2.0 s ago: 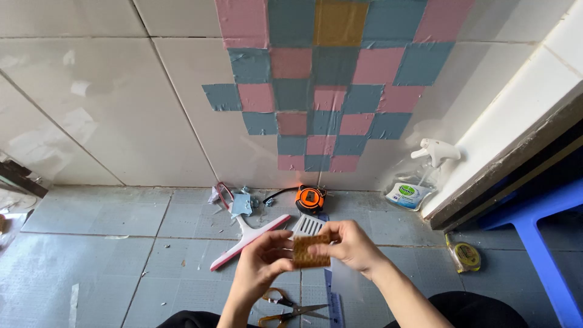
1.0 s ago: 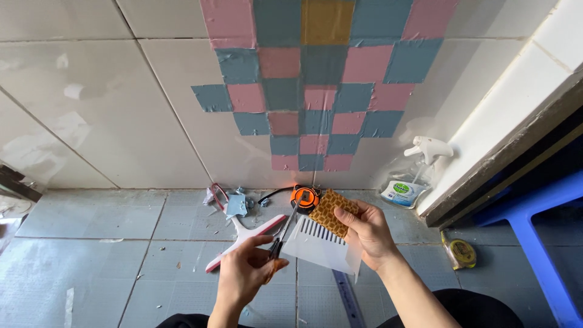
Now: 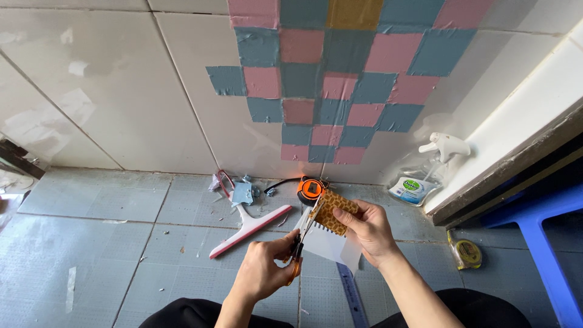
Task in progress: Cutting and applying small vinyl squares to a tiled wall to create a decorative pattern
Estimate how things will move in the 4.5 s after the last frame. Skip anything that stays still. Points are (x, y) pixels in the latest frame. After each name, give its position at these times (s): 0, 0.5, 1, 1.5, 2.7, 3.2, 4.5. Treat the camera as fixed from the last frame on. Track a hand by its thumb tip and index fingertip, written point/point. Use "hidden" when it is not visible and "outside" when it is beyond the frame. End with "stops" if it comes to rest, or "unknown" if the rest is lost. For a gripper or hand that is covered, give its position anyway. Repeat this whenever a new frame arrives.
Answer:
mustard-gold vinyl square: (336, 212) (335, 212) (335, 210) (334, 211) (337, 205) (326, 215) (325, 217)
translucent plastic film square: (351, 254) (348, 253) (347, 252) (346, 252) (346, 246) (339, 256) (339, 259)
right hand: (339, 215)/(339, 216) (338, 215)/(338, 214) (339, 213)/(341, 217) (335, 215)/(334, 212) (340, 209)/(339, 208) (325, 222)/(325, 218) (325, 223)/(323, 220)

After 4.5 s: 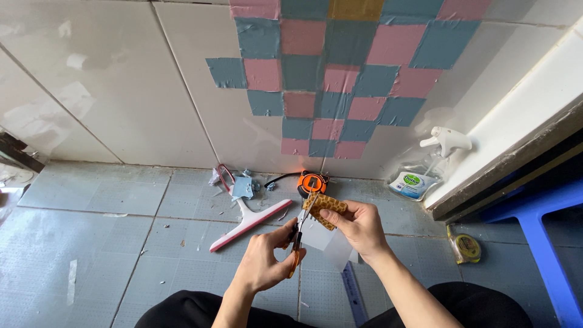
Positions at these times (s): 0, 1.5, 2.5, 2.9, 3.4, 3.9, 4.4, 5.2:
orange-handled scissors: (299, 234) (298, 235) (286, 250) (287, 271) (287, 271) hidden hidden hidden
mustard-gold vinyl square: (325, 210) (328, 209) (337, 199) (311, 210) (304, 220) (303, 238) (344, 201) outside
translucent plastic film square: (339, 251) (339, 250) (341, 249) (327, 260) (329, 266) hidden hidden hidden
left hand: (301, 254)/(295, 222) (300, 251)/(301, 231) (284, 274)/(275, 266) (286, 220)/(307, 223) (298, 234)/(296, 220) (293, 241)/(298, 233) (328, 203)/(335, 199) (500, 3)/outside
right hand: (325, 216)/(324, 213) (327, 214)/(326, 211) (339, 209)/(334, 206) (316, 226)/(317, 220) (311, 230)/(313, 203) (311, 241)/(308, 219) (360, 200)/(361, 197) outside

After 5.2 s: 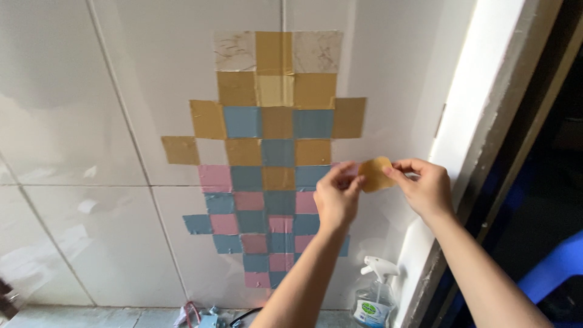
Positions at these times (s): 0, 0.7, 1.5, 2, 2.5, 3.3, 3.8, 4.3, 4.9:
mustard-gold vinyl square: (375, 174) (372, 147) (373, 147) (373, 148) (375, 148) (376, 134) (371, 148) (378, 148) (378, 148)
translucent plastic film square: hidden hidden hidden hidden hidden hidden hidden (388, 211) outside
left hand: (364, 181)/(357, 166) (358, 146)/(338, 146) (358, 142)/(339, 145) (358, 138)/(339, 145) (360, 152)/(337, 153) (360, 151)/(342, 140) (357, 139)/(347, 133) (339, 181)/(337, 147) outside/(266, 312)
right hand: (387, 169)/(392, 168) (379, 147)/(385, 151) (379, 146)/(385, 152) (381, 134)/(386, 149) (378, 147)/(393, 163) (381, 152)/(397, 164) (376, 137)/(394, 158) (376, 173)/(397, 182) outside/(283, 316)

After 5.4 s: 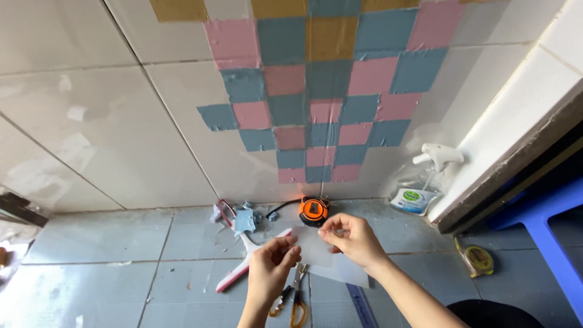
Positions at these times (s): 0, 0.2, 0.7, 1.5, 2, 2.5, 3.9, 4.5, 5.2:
orange-handled scissors: (296, 288) (296, 288) (297, 279) (313, 283) (316, 259) (307, 255) (307, 257) (315, 286) (312, 305)
translucent plastic film square: (312, 246) (321, 247) (330, 226) (341, 210) (337, 210) (333, 209) (345, 202) (355, 198) (326, 217)
thin gold vinyl offcut: (303, 271) (303, 271) (306, 261) (323, 263) (323, 232) (307, 228) hidden (331, 210) (312, 248)
left hand: (298, 251)/(296, 243) (307, 252)/(305, 241) (289, 293)/(282, 283) (302, 294)/(300, 287) (320, 270)/(304, 253) (309, 283)/(310, 253) (302, 274)/(291, 238) (310, 298)/(303, 291) (309, 255)/(310, 249)
right hand: (322, 236)/(323, 234) (320, 247)/(319, 233) (337, 235)/(335, 211) (349, 220)/(361, 220) (348, 223)/(355, 211) (343, 222)/(346, 208) (329, 237)/(335, 228) (339, 217)/(342, 216) (316, 250)/(323, 246)

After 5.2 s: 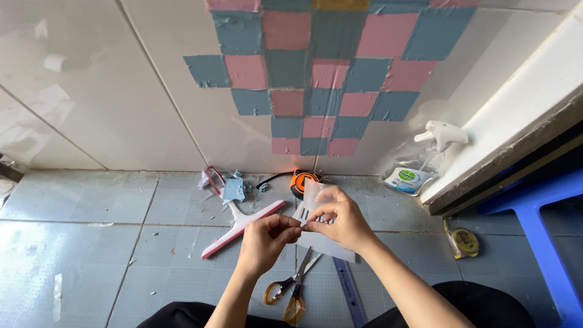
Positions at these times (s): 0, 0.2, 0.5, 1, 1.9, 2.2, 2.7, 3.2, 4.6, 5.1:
translucent plastic film square: (318, 195) (311, 203) (312, 206) (313, 205) (313, 206) (332, 192) (365, 170) (364, 163) (360, 176) (356, 171)
left hand: (298, 233)/(299, 227) (292, 227)/(293, 222) (296, 232)/(297, 222) (305, 243)/(309, 225) (314, 248)/(313, 236) (299, 226)/(307, 254) (324, 214)/(324, 201) (293, 198)/(290, 210) (246, 179)/(248, 172) (290, 308)/(282, 288)
right hand: (306, 228)/(313, 225) (304, 233)/(306, 229) (301, 235)/(305, 231) (305, 231)/(306, 221) (305, 239)/(303, 221) (330, 195)/(324, 187) (368, 181)/(389, 158) (369, 166)/(373, 156) (356, 175)/(358, 167) (354, 182)/(356, 169)

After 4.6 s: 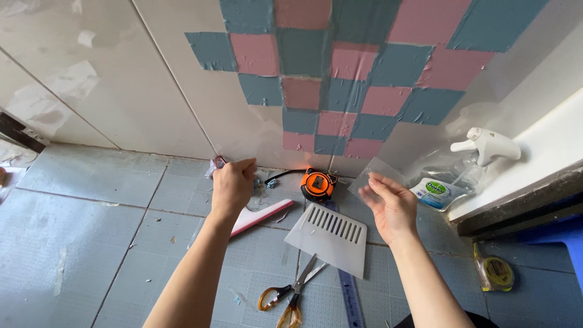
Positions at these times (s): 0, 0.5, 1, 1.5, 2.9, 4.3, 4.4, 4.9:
orange-handled scissors: (296, 289) (296, 288) (301, 268) (305, 243) (305, 236) (308, 232) (308, 233) (311, 226)
translucent plastic film square: (376, 182) (372, 177) (372, 184) (345, 194) (339, 199) stops
left hand: (253, 171)/(256, 163) (283, 311)/(278, 289) (298, 291)/(293, 272) (303, 266)/(304, 240) (304, 258)/(301, 256) (307, 254)/(303, 248) (308, 254)/(306, 243) (310, 247)/(309, 222)
right hand: (372, 181)/(376, 172) (368, 188)/(373, 174) (370, 189)/(376, 171) (341, 207)/(344, 179) (336, 209)/(338, 183) (336, 210)/(336, 190) (335, 212)/(335, 191) (330, 206)/(336, 188)

